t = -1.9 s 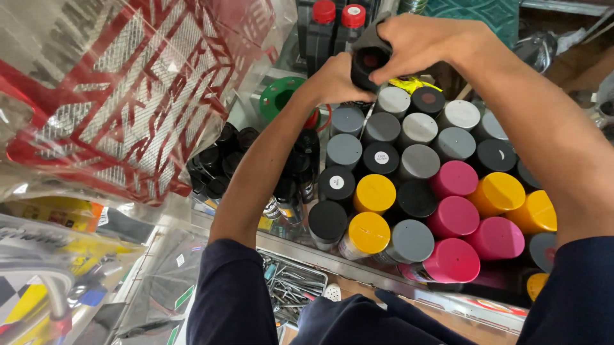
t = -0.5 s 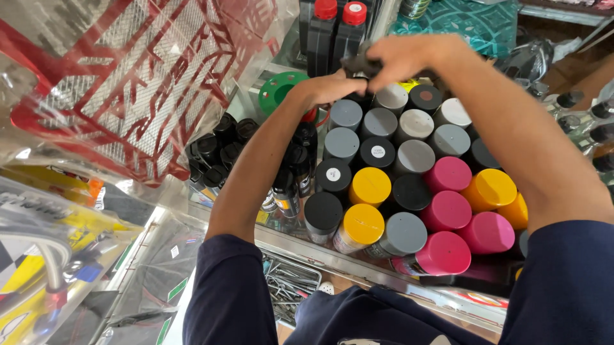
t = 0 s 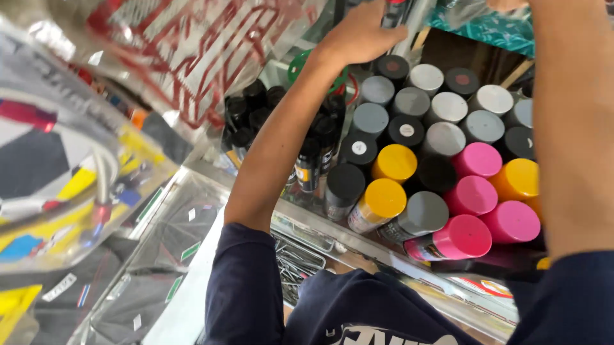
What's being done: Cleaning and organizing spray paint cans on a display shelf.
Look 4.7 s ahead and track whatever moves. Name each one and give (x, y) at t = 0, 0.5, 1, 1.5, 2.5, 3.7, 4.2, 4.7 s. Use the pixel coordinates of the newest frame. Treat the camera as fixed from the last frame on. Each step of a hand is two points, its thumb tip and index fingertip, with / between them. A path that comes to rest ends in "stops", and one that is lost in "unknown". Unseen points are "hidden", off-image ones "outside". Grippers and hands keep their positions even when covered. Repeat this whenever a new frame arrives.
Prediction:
dark gray cleaning cloth: (401, 85) (393, 138) (502, 259) outside (412, 339) outside outside outside
black and gold VS1 spray can: (325, 144) (320, 155) (316, 165) (310, 160) (304, 247) (396, 274) (370, 282) (378, 303)
left hand: (399, 31)/(385, 20) (331, 155)/(326, 111) (302, 163)/(311, 142) (306, 197)/(315, 163) (317, 286)/(293, 259) outside/(392, 316) (346, 337)/(362, 306) outside/(362, 332)

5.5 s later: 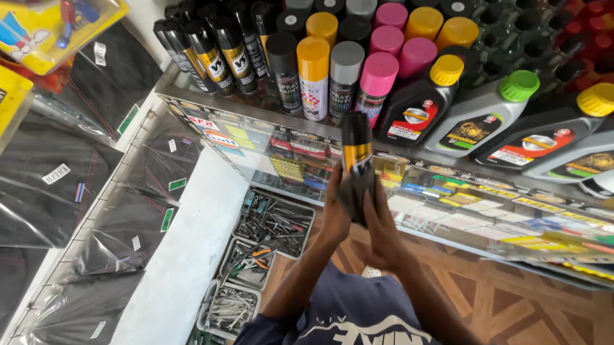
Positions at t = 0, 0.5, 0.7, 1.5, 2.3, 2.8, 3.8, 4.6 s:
dark gray cleaning cloth: (355, 196) (369, 203) (381, 196) (364, 199) (390, 170) (386, 165) (387, 164) (387, 182)
black and gold VS1 spray can: (358, 165) (365, 166) (385, 175) (365, 166) (378, 179) (381, 183) (382, 172) (383, 176)
left hand: (352, 182)/(350, 164) (371, 181)/(365, 158) (383, 184)/(377, 168) (355, 174)/(356, 156) (370, 189)/(372, 171) (373, 186)/(370, 170) (369, 182)/(369, 166) (377, 190)/(375, 169)
right hand: (348, 240)/(364, 189) (363, 246)/(376, 193) (374, 235)/(395, 179) (351, 245)/(368, 196) (366, 218)/(392, 165) (369, 217)/(398, 167) (368, 216)/(391, 166) (367, 224)/(393, 177)

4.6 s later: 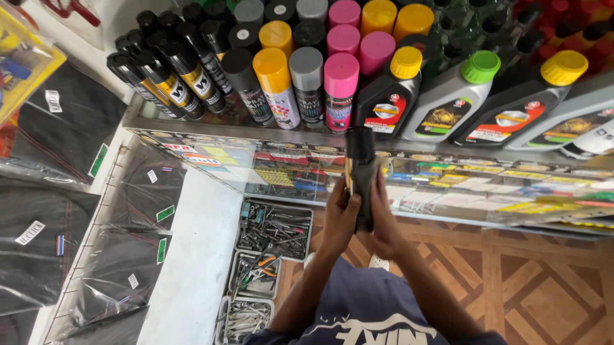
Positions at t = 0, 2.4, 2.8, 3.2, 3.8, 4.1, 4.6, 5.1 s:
dark gray cleaning cloth: (365, 184) (375, 233) (396, 185) (377, 209) (390, 173) (389, 169) (377, 195) (367, 206)
black and gold VS1 spray can: (361, 177) (337, 173) (373, 182) (357, 173) (370, 179) (373, 175) (367, 167) (350, 162)
left hand: (357, 192)/(352, 171) (357, 177)/(341, 161) (374, 189)/(362, 162) (344, 176)/(344, 157) (372, 186)/(354, 158) (375, 187)/(357, 155) (370, 176)/(353, 149) (364, 166)/(330, 146)
right hand: (354, 228)/(369, 179) (389, 234)/(372, 218) (376, 220)/(379, 181) (359, 247)/(359, 208) (369, 221)/(365, 179) (381, 212)/(368, 177) (368, 232)/(358, 215) (356, 238)/(353, 213)

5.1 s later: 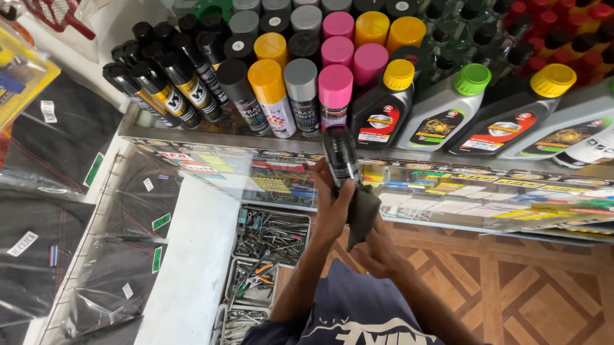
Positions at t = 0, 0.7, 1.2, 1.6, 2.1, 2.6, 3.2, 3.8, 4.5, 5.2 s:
dark gray cleaning cloth: (362, 215) (385, 176) (393, 176) (365, 183) (372, 171) (362, 185) (353, 167) (368, 199) (346, 222) (197, 66)
black and gold VS1 spray can: (343, 171) (363, 189) (369, 196) (360, 204) (365, 216) (354, 218) (352, 212) (320, 198) (305, 213) (190, 112)
left hand: (357, 175)/(323, 155) (373, 192)/(364, 179) (376, 199)/(366, 188) (376, 220)/(361, 192) (373, 224)/(372, 194) (369, 223)/(362, 195) (357, 218)/(349, 191) (337, 202)/(317, 191) (319, 213)/(293, 200) (212, 128)/(184, 107)
right hand: (350, 246)/(348, 221) (366, 216)/(365, 190) (392, 184)/(377, 145) (363, 215)/(367, 191) (372, 197)/(372, 171) (367, 202)/(363, 185) (361, 198)/(360, 165) (378, 212)/(368, 203) (358, 224)/(340, 215) (203, 93)/(189, 66)

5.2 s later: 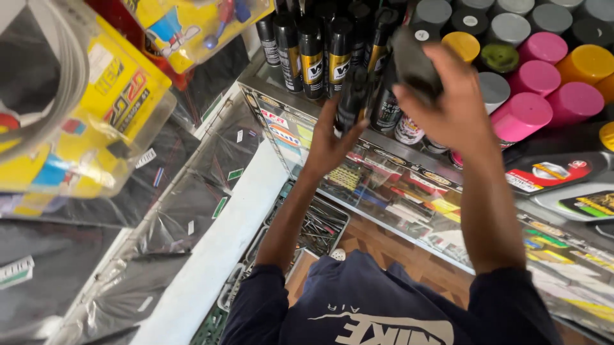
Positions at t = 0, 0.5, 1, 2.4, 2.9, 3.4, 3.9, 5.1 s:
dark gray cleaning cloth: (414, 65) (369, 40) outside (384, 14) hidden hidden hidden (523, 298)
black and gold VS1 spray can: (351, 100) (358, 76) (363, 65) (363, 72) (362, 74) (367, 79) stops
black and gold VS1 spray can: (381, 43) (381, 43) (381, 43) (381, 25) (392, 7) outside outside (489, 242)
left hand: (366, 125)/(348, 92) (369, 89)/(357, 59) (372, 85)/(357, 55) (363, 100)/(343, 77) (364, 101)/(345, 79) (367, 106)/(351, 81) (369, 116)/(341, 79) (497, 281)/(492, 255)
right hand: (399, 94)/(407, 62) (368, 55)/(361, 29) outside (390, 37)/(384, 7) outside unknown

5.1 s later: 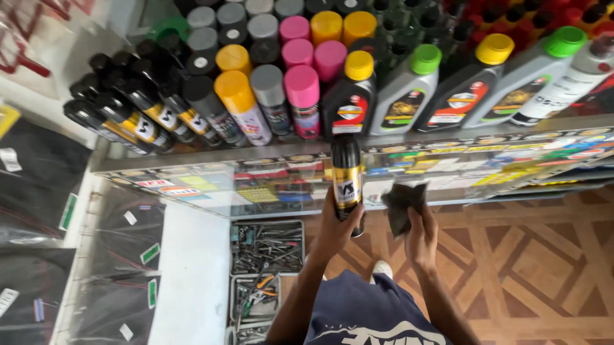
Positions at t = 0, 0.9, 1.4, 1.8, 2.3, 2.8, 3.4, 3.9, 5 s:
dark gray cleaning cloth: (403, 205) (413, 200) (378, 204) (358, 223) (356, 231) (370, 226) (384, 210) (376, 223) (371, 214)
black and gold VS1 spray can: (347, 182) (393, 196) (369, 195) (353, 196) (341, 191) (363, 187) (373, 192) (374, 197) (372, 189)
left hand: (363, 209)/(353, 191) (394, 214)/(370, 189) (356, 208)/(356, 185) (341, 198)/(341, 184) (339, 194)/(333, 177) (359, 195)/(358, 174) (365, 200)/(367, 180) (363, 204)/(366, 187) (362, 215)/(357, 195)
right hand: (411, 206)/(407, 195) (408, 238)/(412, 183) (371, 236)/(381, 179) (354, 257)/(360, 208) (357, 265)/(357, 216) (360, 258)/(375, 208) (368, 242)/(383, 191) (367, 253)/(380, 212) (371, 242)/(379, 189)

